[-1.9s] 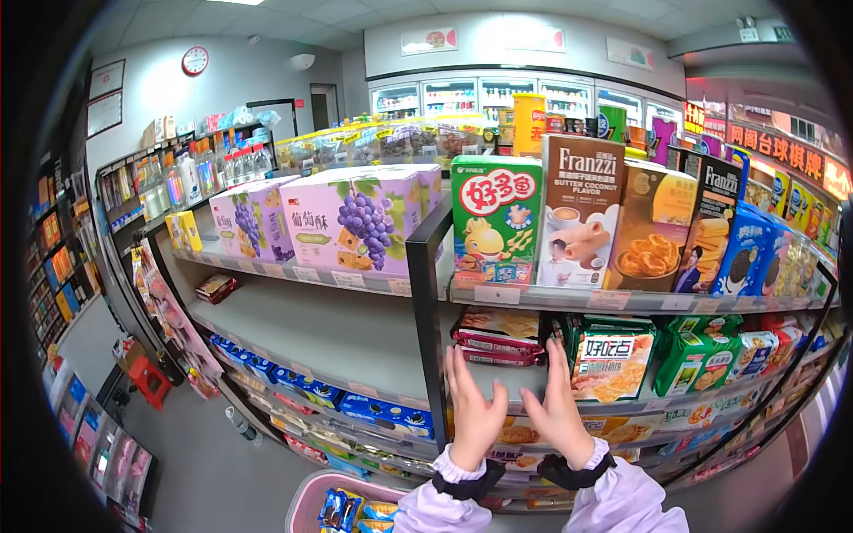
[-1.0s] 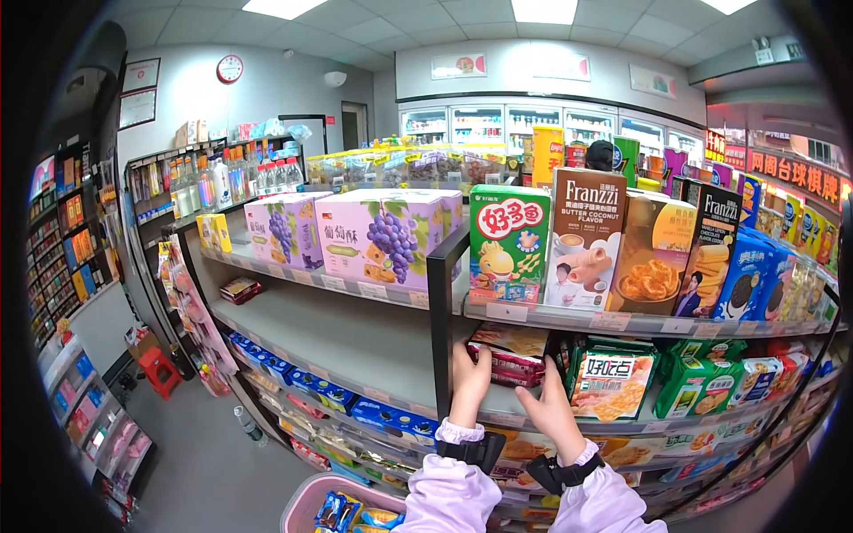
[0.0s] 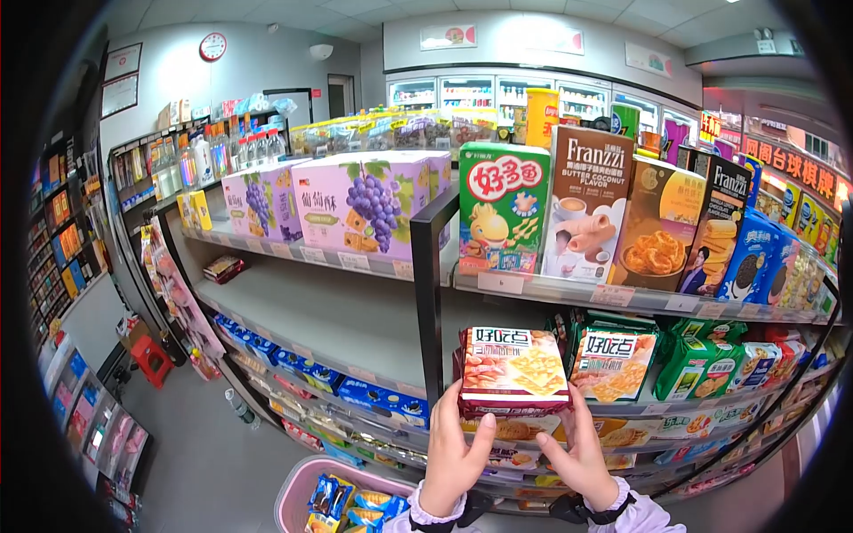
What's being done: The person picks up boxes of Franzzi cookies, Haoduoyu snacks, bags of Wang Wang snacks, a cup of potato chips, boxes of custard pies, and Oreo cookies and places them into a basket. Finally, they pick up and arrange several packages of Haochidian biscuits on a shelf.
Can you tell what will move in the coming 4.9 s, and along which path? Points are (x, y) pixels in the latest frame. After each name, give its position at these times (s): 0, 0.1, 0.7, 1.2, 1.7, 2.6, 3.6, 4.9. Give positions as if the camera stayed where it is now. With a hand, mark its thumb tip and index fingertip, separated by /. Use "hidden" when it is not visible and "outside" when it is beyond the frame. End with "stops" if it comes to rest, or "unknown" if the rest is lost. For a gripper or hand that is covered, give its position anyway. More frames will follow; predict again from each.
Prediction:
stack of red Haochidian biscuit packs: (513, 370) (511, 371) (506, 379) (510, 402) (533, 474) outside (156, 527) (168, 311)
left hand: (486, 414)/(458, 383) (479, 412)/(457, 385) (463, 400)/(451, 389) (462, 434)/(459, 408) (483, 508)/(476, 478) outside outside/(155, 528) (161, 325)/(168, 314)
right hand: (539, 438)/(566, 383) (544, 434)/(567, 385) (552, 419)/(563, 378) (551, 449)/(569, 408) (574, 515)/(591, 476) outside outside (185, 356)/(197, 330)

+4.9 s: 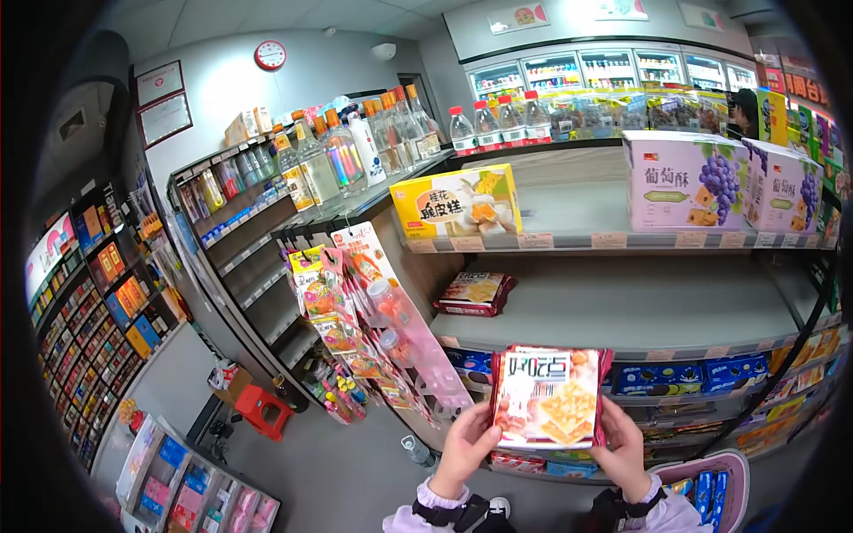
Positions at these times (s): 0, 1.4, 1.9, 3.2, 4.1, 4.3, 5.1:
stack of red Haochidian biscuit packs: (548, 397) (486, 281) (488, 305) (465, 300) stops
left hand: (500, 428)/(497, 401) (447, 280)/(445, 271) (455, 322)/(437, 292) (563, 460)/(574, 442) outside outside unknown
right hand: (585, 450)/(600, 398) (497, 288)/(507, 268) (506, 319)/(520, 295) (602, 473)/(606, 453) outside outside unknown

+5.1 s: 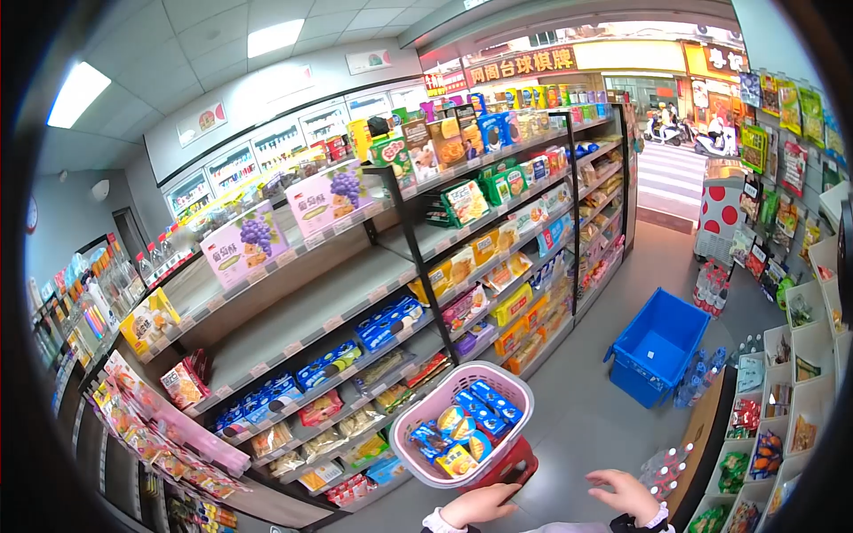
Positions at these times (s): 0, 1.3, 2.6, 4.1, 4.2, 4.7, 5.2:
left hand: (514, 508)/(519, 487) (517, 341)/(507, 337) (466, 211)/(436, 205) (458, 201)/(434, 194) (457, 200)/(433, 193) (460, 201)/(433, 192) (478, 206)/(446, 194)
right hand: (589, 495)/(588, 479) (587, 297)/(582, 293) (491, 200)/(488, 184) (468, 194)/(462, 187) (467, 194)/(461, 186) (471, 191)/(463, 182) (489, 196)/(480, 185)

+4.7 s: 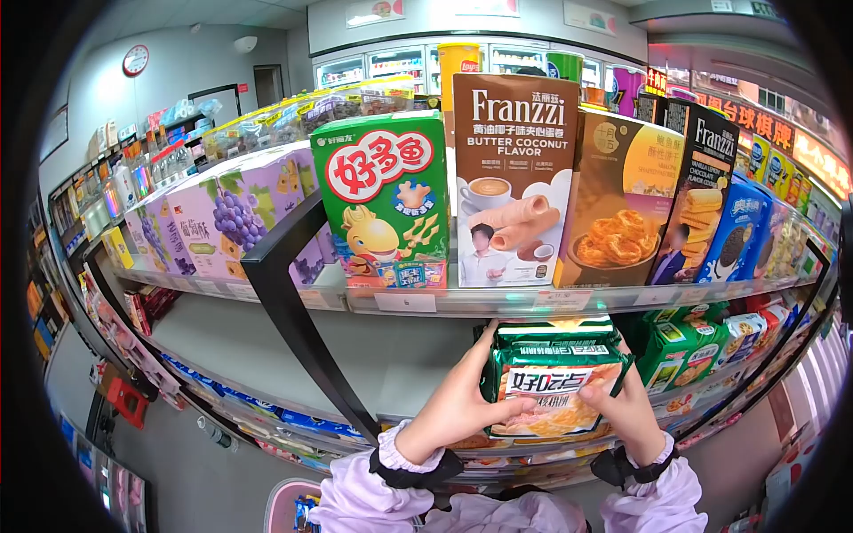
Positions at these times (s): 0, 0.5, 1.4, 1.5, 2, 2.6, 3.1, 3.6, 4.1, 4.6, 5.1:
stack of green Haochidian biscuit packs: (554, 382) (566, 400) (584, 513) (563, 532) outside hidden (152, 524) (148, 460) (129, 414) (141, 383) (149, 319)
left hand: (531, 403)/(500, 318) (537, 473)/(502, 374) outside outside unknown
right hand: (581, 391)/(598, 329) (591, 462)/(618, 382) outside/(632, 508) outside/(611, 525) unknown

